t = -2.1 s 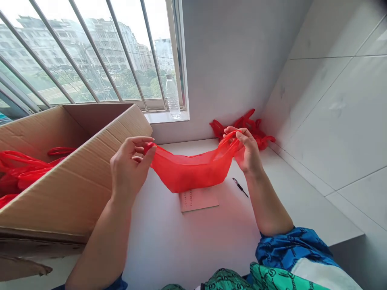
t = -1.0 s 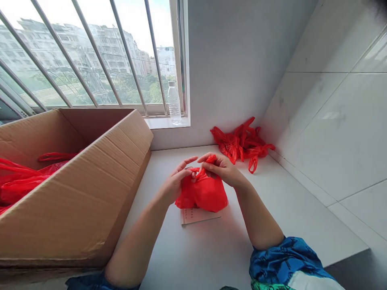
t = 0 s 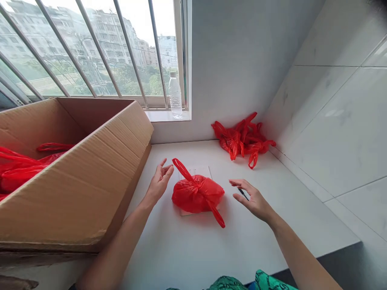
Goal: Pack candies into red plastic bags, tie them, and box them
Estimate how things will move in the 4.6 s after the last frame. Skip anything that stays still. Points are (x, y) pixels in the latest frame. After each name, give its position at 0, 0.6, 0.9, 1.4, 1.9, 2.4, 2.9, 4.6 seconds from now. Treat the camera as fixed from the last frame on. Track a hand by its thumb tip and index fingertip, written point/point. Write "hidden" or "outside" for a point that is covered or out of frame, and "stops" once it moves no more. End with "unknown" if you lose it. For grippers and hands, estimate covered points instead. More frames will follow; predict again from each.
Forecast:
red plastic bag of candies: (198, 194) (198, 196) (199, 198) (199, 198) (199, 198) (198, 196) (199, 197) (187, 254)
left hand: (173, 168)/(167, 160) (197, 190)/(195, 177) (197, 190)/(195, 178) (197, 191)/(195, 179) (197, 191)/(195, 179) (196, 191)/(195, 181) (194, 191)/(194, 186) (182, 259)/(181, 254)
right hand: (235, 197)/(228, 182) (194, 195)/(197, 171) (194, 196)/(196, 174) unknown

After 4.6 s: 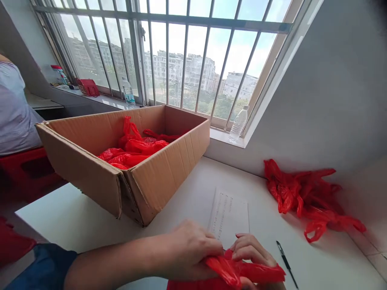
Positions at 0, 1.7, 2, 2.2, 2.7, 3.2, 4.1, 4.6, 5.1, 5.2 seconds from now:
red plastic bag of candies: (330, 220) (330, 220) (330, 220) (344, 206) (344, 211) (239, 204) (233, 206) (235, 204) (229, 189) (229, 190)
right hand: (242, 277)/(236, 263) (233, 243)/(230, 248) (264, 221)/(266, 229) (338, 205)/(330, 205) (346, 199)/(343, 204) (260, 209)/(255, 207) (240, 213)/(241, 210) (263, 213)/(257, 208) (276, 202)/(279, 211) (272, 200)/(271, 202)

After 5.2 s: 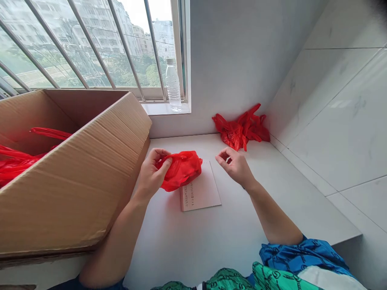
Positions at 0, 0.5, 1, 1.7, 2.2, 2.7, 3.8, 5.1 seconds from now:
red plastic bag of candies: (181, 170) (191, 170) (192, 183) (197, 184) (195, 181) (194, 181) (194, 176) (194, 174)
red and white candy packet: hidden hidden hidden hidden hidden hidden (182, 165) (199, 172)
left hand: (171, 158)/(170, 157) (168, 161)/(167, 151) (180, 184)/(180, 190) (191, 196)/(193, 181) (180, 186)/(179, 183) (191, 180)/(191, 186) (175, 162)/(168, 174) (192, 169)/(195, 173)
right hand: (217, 158)/(218, 160) (222, 154)/(223, 153) (206, 181)/(201, 187) (213, 171)/(209, 164) (207, 189)/(206, 169) (201, 184)/(203, 186) (213, 177)/(212, 170) (205, 169)/(202, 176)

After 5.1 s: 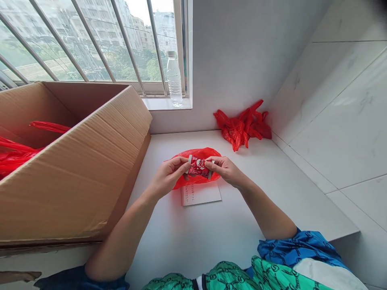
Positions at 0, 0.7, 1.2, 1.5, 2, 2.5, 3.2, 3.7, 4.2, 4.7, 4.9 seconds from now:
red and white candy packet: hidden hidden hidden hidden hidden hidden (203, 166) (198, 163) (193, 163) (195, 165) (195, 162)
left hand: (193, 164)/(195, 168) (190, 165)/(189, 157) (196, 168)/(194, 161) (194, 167)/(191, 159) (195, 167)/(193, 158) (185, 173)/(181, 159) (182, 171)/(177, 153) (187, 164)/(185, 159) (191, 164)/(190, 170) (187, 167)/(189, 168) (184, 166)/(186, 171)
right hand: (206, 164)/(202, 171) (207, 166)/(200, 164) (205, 162)/(204, 163) (206, 161)/(211, 165) (203, 162)/(201, 168) (203, 166)/(204, 166) (208, 173)/(207, 168) (196, 171)/(198, 160) (195, 174)/(195, 171) (201, 162)/(193, 158) (201, 161)/(195, 159)

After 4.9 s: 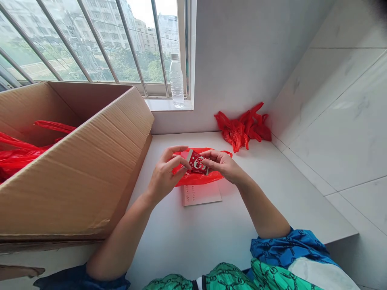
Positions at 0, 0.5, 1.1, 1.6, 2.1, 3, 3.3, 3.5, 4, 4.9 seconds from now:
red plastic bag of candies: (198, 170) (198, 170) (198, 170) (197, 170) (197, 170) (208, 180) (203, 185) (201, 183) (197, 185) (197, 182)
red and white candy packet: (197, 162) (196, 165) (193, 169) (200, 165) (200, 165) hidden hidden hidden hidden hidden
left hand: (186, 165)/(188, 171) (191, 165)/(191, 161) (191, 165)/(190, 170) (180, 169)/(180, 163) (169, 173)/(164, 178) (182, 141)/(181, 122) (207, 162)/(210, 148) (197, 157)/(194, 146) (196, 162)/(201, 155) (184, 172)/(182, 162)
right hand: (203, 162)/(197, 159) (200, 171)/(197, 165) (201, 162)/(201, 169) (214, 155)/(212, 156) (225, 159)/(226, 157) (222, 145)/(223, 117) (202, 150)/(192, 146) (210, 142)/(199, 143) (201, 163)/(199, 160) (210, 193)/(211, 163)

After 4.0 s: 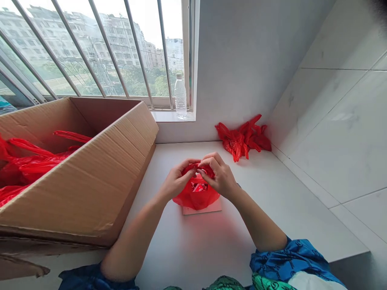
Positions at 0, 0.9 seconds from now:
left hand: (197, 169)/(202, 163) (186, 179)/(185, 169)
right hand: (202, 171)/(200, 167) (211, 201)/(212, 171)

